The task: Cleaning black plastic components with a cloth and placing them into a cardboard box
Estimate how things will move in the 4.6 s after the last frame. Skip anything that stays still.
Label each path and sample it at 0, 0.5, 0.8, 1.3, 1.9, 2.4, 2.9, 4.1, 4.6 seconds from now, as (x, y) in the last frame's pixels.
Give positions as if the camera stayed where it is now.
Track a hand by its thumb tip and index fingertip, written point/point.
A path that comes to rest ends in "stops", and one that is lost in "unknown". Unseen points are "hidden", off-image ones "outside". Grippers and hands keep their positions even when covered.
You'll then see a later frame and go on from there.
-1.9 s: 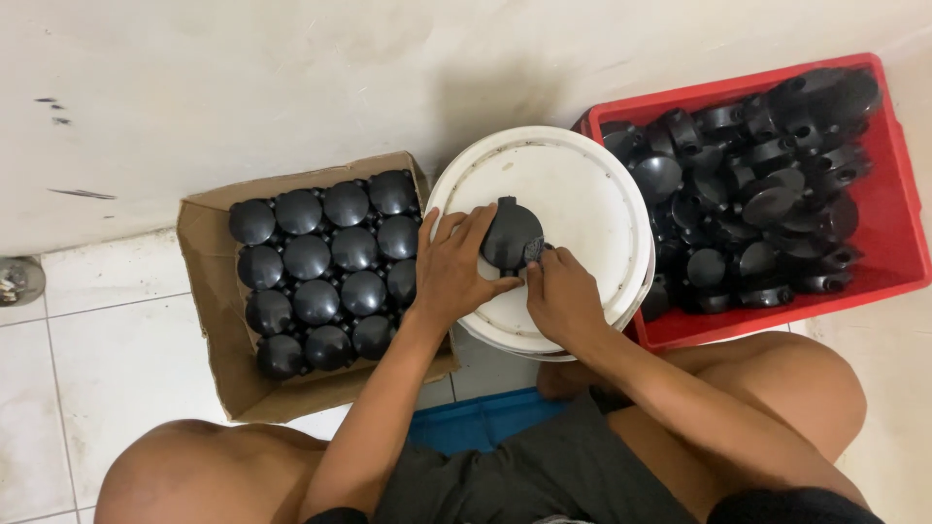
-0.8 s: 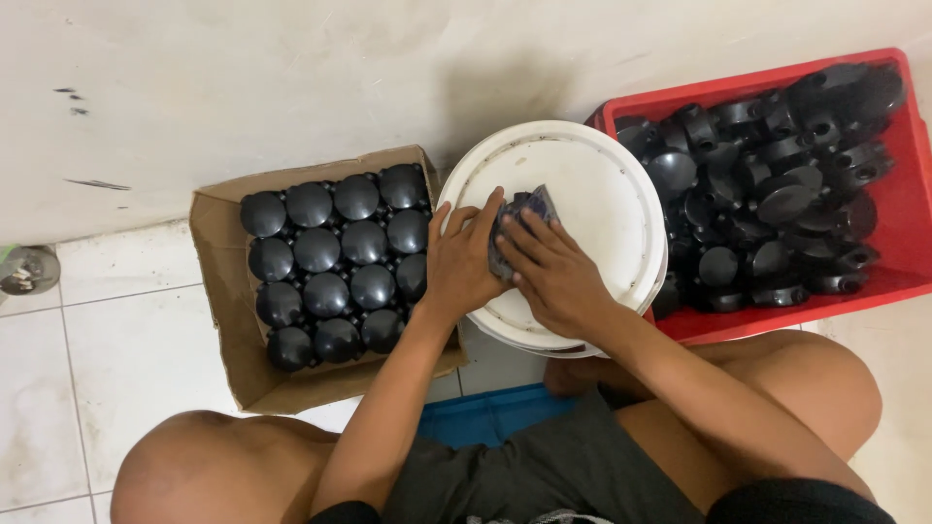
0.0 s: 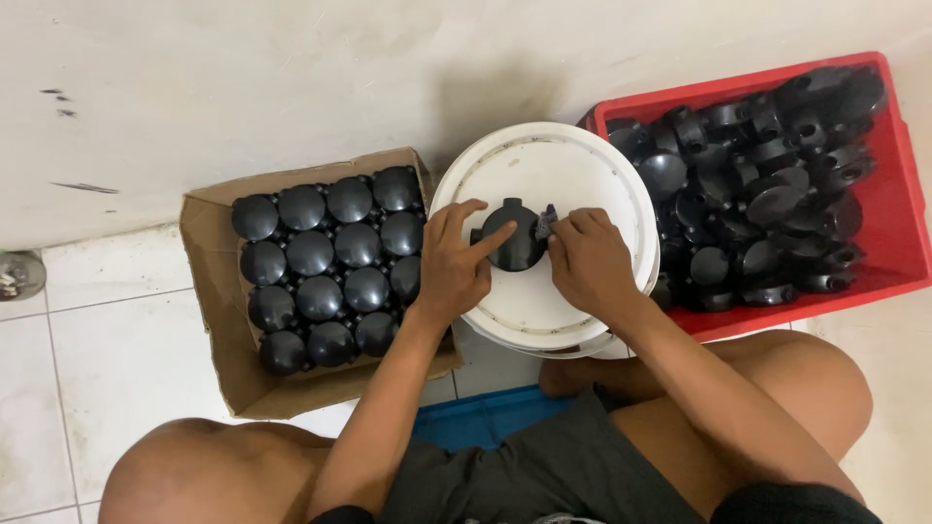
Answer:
round black plastic junction box: (513, 237) (513, 238) (512, 237) (514, 238) (516, 233) (512, 234) (514, 235) (533, 226) (527, 232)
blue patterned cloth: (548, 224) (535, 207) (531, 208) (549, 235) (554, 255) (547, 259) (560, 246) (592, 207) (553, 246)
left hand: (472, 252)/(515, 227) (516, 271)/(519, 226) (524, 271)/(518, 222) (519, 271)/(520, 223) (523, 267)/(519, 219) (524, 265)/(516, 218) (524, 268)/(517, 217) (537, 265)/(547, 223) (533, 259)/(541, 214)
right hand: (553, 236)/(554, 237) (533, 208)/(534, 231) (534, 208)/(542, 229) (548, 241)/(551, 252) (566, 246)/(572, 213) (540, 253)/(546, 243) (556, 265)/(551, 244) (598, 226)/(601, 187) (577, 266)/(560, 217)

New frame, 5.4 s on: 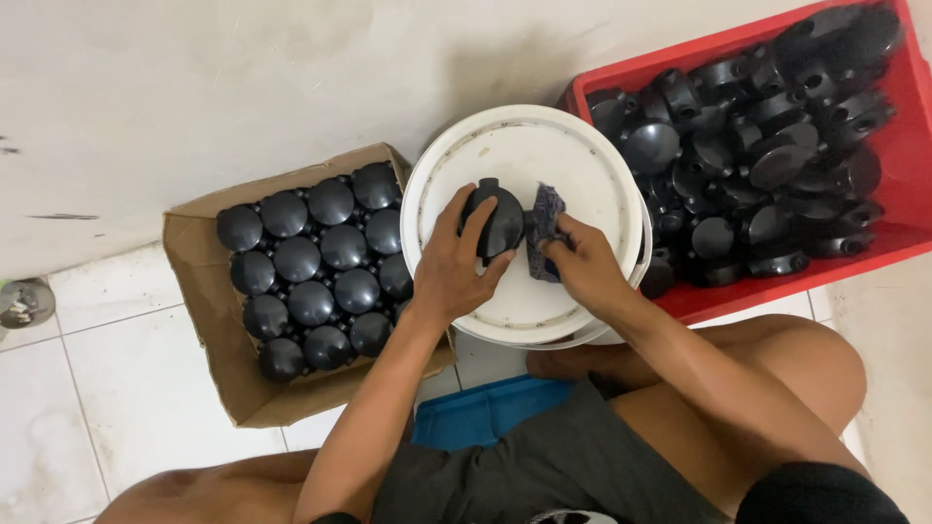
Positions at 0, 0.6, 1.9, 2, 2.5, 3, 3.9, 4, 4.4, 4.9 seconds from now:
round black plastic junction box: (492, 223) (502, 232) (503, 229) (507, 234) (511, 236) (516, 237) (523, 247) (522, 242) (519, 233) (514, 229)
blue patterned cloth: (546, 233) (555, 235) (583, 232) (590, 210) (553, 199) (565, 199) (558, 186) (567, 189) (537, 198) (542, 197)
left hand: (510, 248)/(494, 198) (516, 264)/(508, 214) (517, 261)/(513, 215) (518, 266)/(518, 218) (523, 269)/(517, 207) (517, 269)/(522, 214) (532, 274)/(537, 217) (530, 278)/(524, 210) (527, 275)/(512, 198) (524, 268)/(504, 193)
right hand: (541, 239)/(533, 239) (556, 250)/(558, 265) (566, 217)/(569, 223) (585, 198)/(583, 205) (542, 223)/(554, 253) (563, 217)/(578, 243) (548, 201)/(555, 215) (574, 190)/(570, 198) (568, 239)/(523, 201) (580, 229)/(523, 213)

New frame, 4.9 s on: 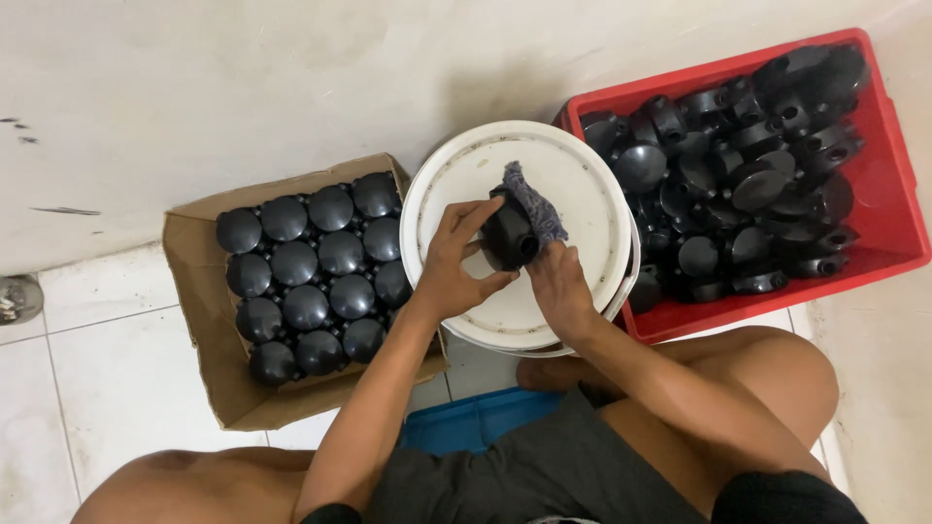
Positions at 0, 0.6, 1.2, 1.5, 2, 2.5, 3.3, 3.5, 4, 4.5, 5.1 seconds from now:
round black plastic junction box: (508, 233) (492, 225) (458, 225) (398, 223) (251, 229) (328, 220) (348, 184) (349, 182) (348, 182) (336, 183) (386, 182)
blue patterned cloth: (536, 207) (551, 248) (540, 233) stops
left hand: (517, 271)/(500, 199) (508, 257)/(487, 189) (496, 246)/(433, 186) (442, 239)/(371, 188) (271, 232)/(253, 223) (337, 238)/(325, 231) (353, 221)/(346, 208) (353, 219)/(348, 206) (351, 223)/(347, 206) (345, 210)/(338, 199) (368, 151)/(396, 170)
right hand: (571, 237)/(518, 221) (560, 235)/(552, 246) (499, 242)/(511, 208) (459, 226)/(467, 195) (298, 234)/(297, 207) (352, 246)/(356, 224) (363, 224)/(362, 198) (361, 221)/(364, 193) (355, 221)/(362, 199) (334, 214)/(337, 190) (416, 152)/(444, 186)

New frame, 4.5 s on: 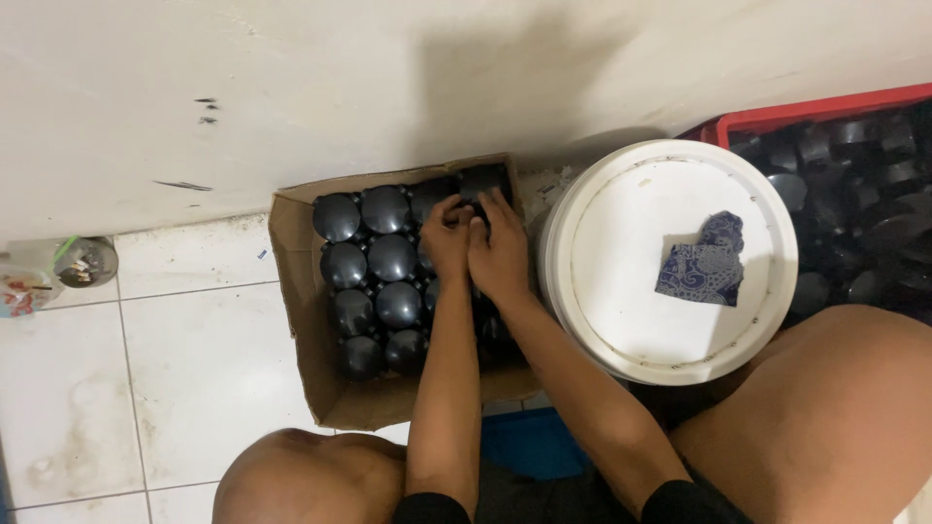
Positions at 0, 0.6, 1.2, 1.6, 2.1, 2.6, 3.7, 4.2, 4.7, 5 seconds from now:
round black plastic junction box: (810, 292) (810, 292) (810, 292) (810, 292) hidden hidden hidden hidden (876, 261) (927, 243)
left hand: (465, 208)/(458, 196) (574, 165)/(594, 187) outside (924, 241)/(919, 251) (824, 257)/(788, 263) (823, 247)/(776, 255) (876, 246)/(830, 264) (879, 239)/(827, 260) (912, 294)/(887, 257) (913, 279)/(912, 261)
right hand: (479, 218)/(481, 192) (630, 172)/(639, 209) outside outside (830, 270)/(821, 273) (778, 291)/(782, 268) (799, 291)/(786, 280) (791, 284)/(786, 267) (909, 265)/(893, 267) outside

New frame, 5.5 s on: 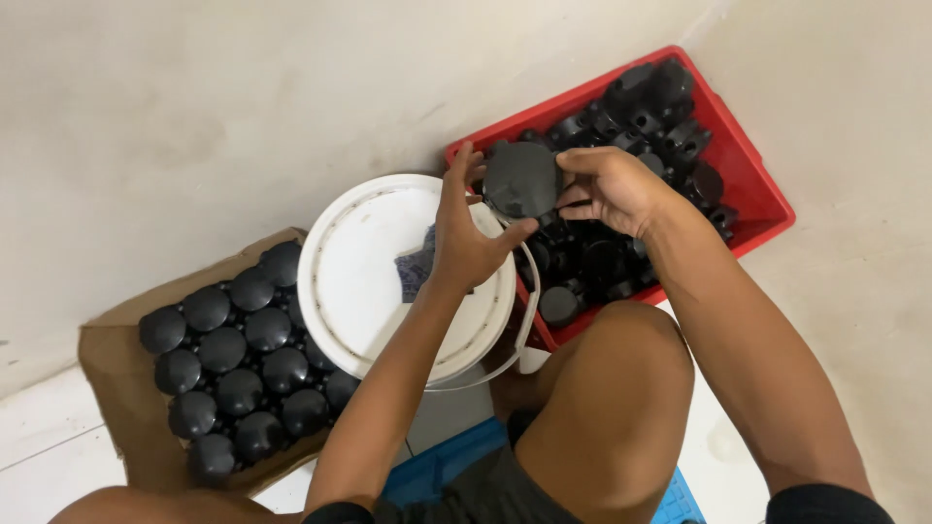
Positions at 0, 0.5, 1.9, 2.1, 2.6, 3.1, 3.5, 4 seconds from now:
blue patterned cloth: (422, 268) (422, 268) (360, 273) (372, 284) (371, 269) (383, 281) (397, 280) (428, 261)
round black plastic junction box: (521, 179) (377, 246) (356, 269) (365, 273) stops
left hand: (538, 223)/(462, 143) (406, 287)/(346, 207) (386, 317)/(339, 232) (374, 308)/(334, 232) (374, 315)/(332, 234) (388, 323)/(343, 234) stops
right hand: (558, 157)/(553, 169) (417, 232)/(421, 240) (357, 304)/(346, 259) (356, 358)/(343, 312) (348, 323)/(340, 279) (400, 284)/(384, 259) (409, 286)/(410, 268) (441, 248)/(434, 257)

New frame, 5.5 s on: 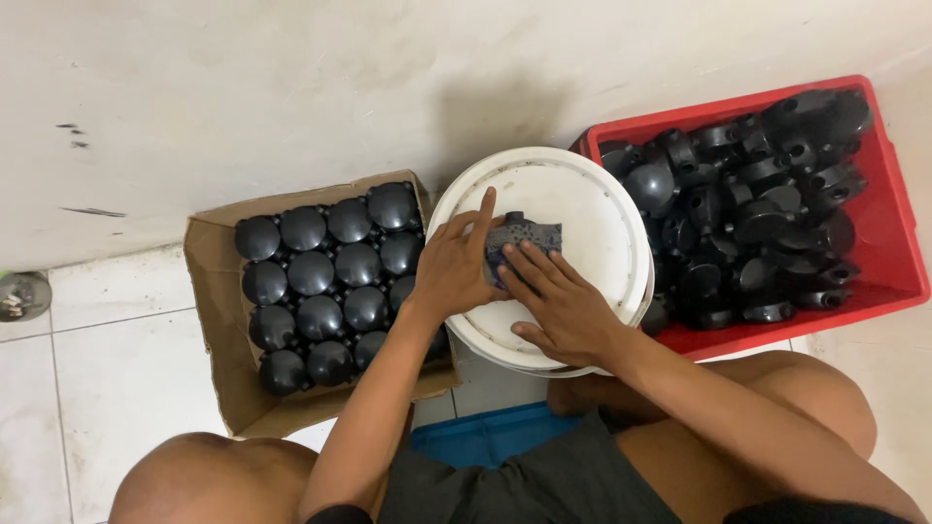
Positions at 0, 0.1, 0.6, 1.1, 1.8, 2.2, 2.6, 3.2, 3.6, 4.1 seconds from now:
blue patterned cloth: (523, 249) (531, 252) (535, 256) (529, 251) (529, 254) (536, 244) (524, 227) (532, 228) (548, 229) (568, 256)
left hand: (514, 290)/(493, 190) (513, 293)/(495, 191) (508, 289)/(490, 190) (512, 286)/(489, 192) (510, 286)/(494, 194) (516, 293)/(492, 191) (513, 292)/(492, 193) (515, 298)/(498, 198) (524, 295)/(510, 214) (527, 292)/(512, 212)
right hand: (508, 329)/(499, 272) (517, 311)/(518, 255) (510, 316)/(516, 260) (495, 323)/(500, 263) (498, 332)/(496, 271) (516, 277)/(539, 223) (498, 280)/(500, 226) (537, 236)/(537, 225) (550, 241)/(549, 232) (565, 236)/(567, 206)

